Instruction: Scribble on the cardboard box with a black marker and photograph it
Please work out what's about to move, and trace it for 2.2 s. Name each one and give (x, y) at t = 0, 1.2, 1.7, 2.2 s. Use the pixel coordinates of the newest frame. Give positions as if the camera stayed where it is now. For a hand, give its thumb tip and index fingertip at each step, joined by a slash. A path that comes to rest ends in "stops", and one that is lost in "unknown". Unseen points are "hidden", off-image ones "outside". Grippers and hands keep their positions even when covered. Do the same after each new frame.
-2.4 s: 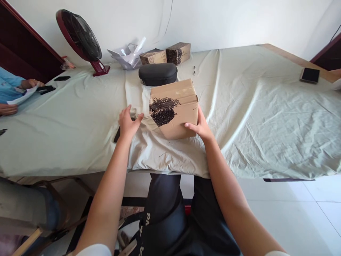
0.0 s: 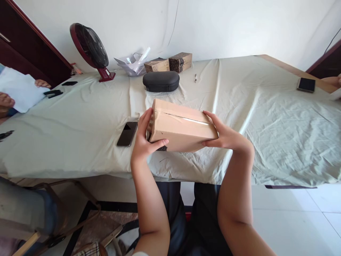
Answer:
cardboard box with black scribbles: (182, 128) (183, 120) (189, 122) (188, 124)
right hand: (203, 146)/(201, 111) (197, 146)/(190, 118) unknown

